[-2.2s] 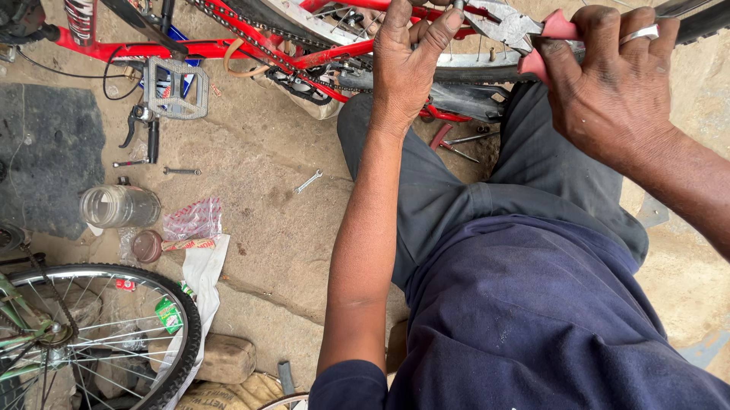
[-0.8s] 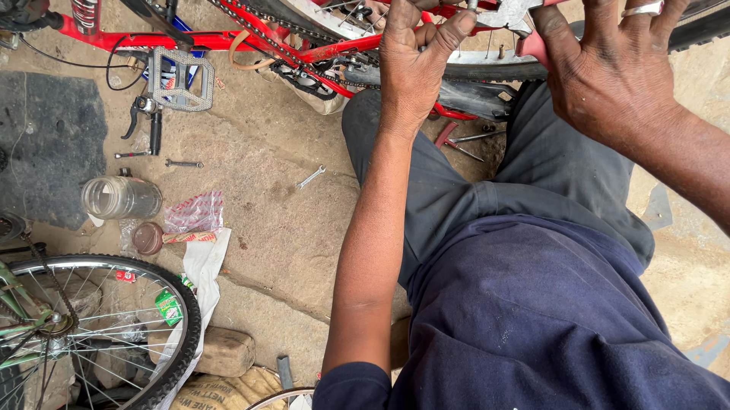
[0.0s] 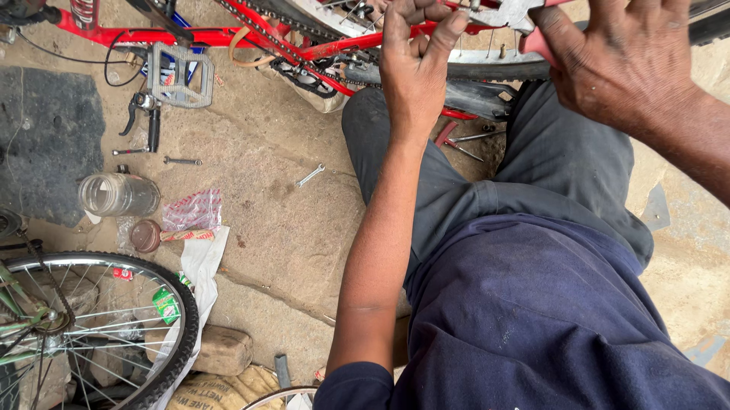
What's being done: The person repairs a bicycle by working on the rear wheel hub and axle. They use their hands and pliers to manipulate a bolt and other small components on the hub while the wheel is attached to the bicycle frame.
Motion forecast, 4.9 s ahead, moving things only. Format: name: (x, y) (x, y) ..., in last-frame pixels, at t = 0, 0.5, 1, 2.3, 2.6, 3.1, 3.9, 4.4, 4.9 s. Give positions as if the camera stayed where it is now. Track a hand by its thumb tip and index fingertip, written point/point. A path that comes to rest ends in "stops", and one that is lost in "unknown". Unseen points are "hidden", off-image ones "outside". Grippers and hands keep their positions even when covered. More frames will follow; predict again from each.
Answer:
left hand: (457, 23)/(439, 4) (438, 13)/outside (419, 17)/(435, 13) (415, 24)/(427, 13) (402, 24)/(410, 13) (412, 28)/(425, 11) stops
right hand: (564, 58)/(562, 22) (554, 69)/(551, 25) (556, 63)/(548, 28) (551, 62)/(556, 10) (552, 49)/(563, 10) (548, 50)/outside (561, 41)/(570, 6) (553, 38)/(572, 9) (536, 41)/(557, 21)

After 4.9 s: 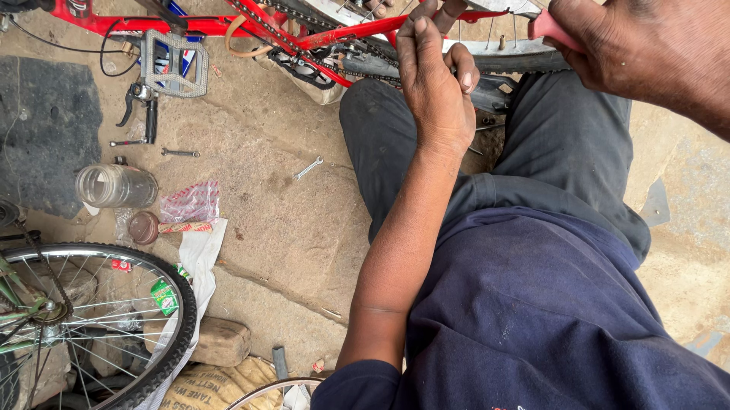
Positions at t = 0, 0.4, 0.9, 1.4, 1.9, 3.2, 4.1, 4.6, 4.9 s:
red-handled pliers: (541, 17) (545, 15) (542, 15) (543, 10) (542, 12) (552, 27) (542, 25) stops
left hand: (419, 26)/(438, 4) (413, 22)/(430, 1) (420, 25)/outside (428, 31)/(439, 7) (424, 37)/(441, 12) (465, 5)/(462, 6) (459, 3)/(471, 10) (455, 4)/(463, 9) (465, 5)/(471, 7)
right hand: (546, 36)/(568, 15) (554, 42)/(581, 15) (557, 37)/(570, 4) (548, 26)/(578, 13) (545, 22)/(575, 6) (578, 78)/(587, 25) (562, 61)/(569, 10) (570, 58)/(575, 12) (565, 50)/(571, 8)

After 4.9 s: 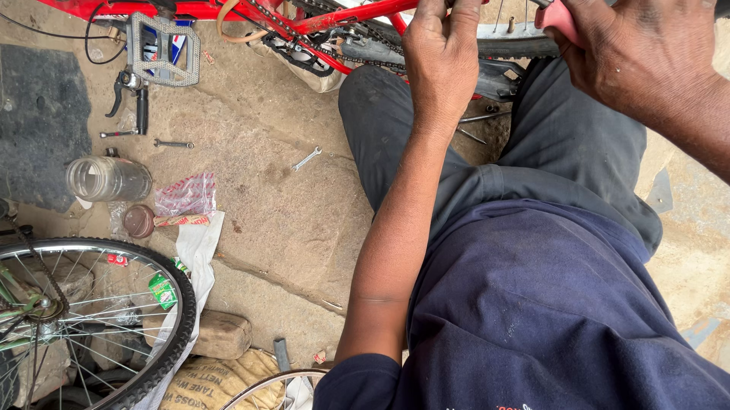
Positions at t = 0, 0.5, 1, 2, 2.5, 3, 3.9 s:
left hand: outside (485, 1)/outside outside/(485, 2) (472, 1)/(482, 20) outside/(495, 23) outside/(475, 20) outside/(484, 29)
right hand: (575, 43)/outside (568, 43)/(578, 7) (567, 43)/(578, 15) (571, 37)/(586, 24) (565, 38)/(582, 33) (561, 36)/(586, 27) (554, 31)/(583, 21)

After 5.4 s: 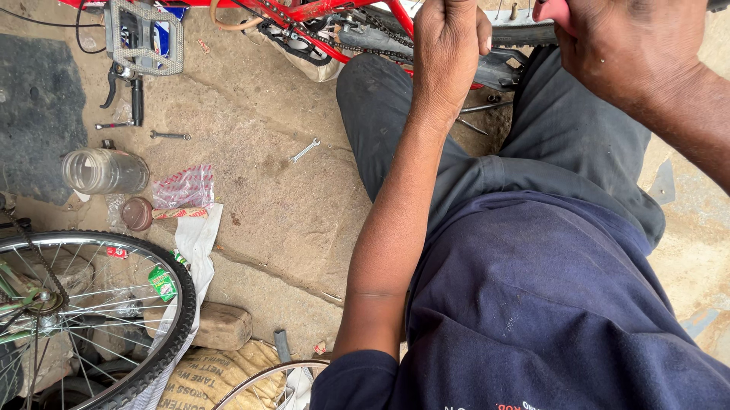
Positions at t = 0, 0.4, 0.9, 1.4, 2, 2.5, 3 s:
red-handled pliers: (552, 9) (555, 7) (567, 65) (588, 36) (574, 46) (550, 102) hidden
left hand: outside/(480, 26) outside/(474, 21) outside/(479, 21) outside/(475, 19) outside/(475, 22) outside/(455, 10) outside
right hand: (561, 11)/(576, 21) (569, 16)/(582, 15) (573, 97)/(539, 101) (630, 24)/(594, 84) (597, 43)/(550, 82) (559, 139)/(545, 122) unknown

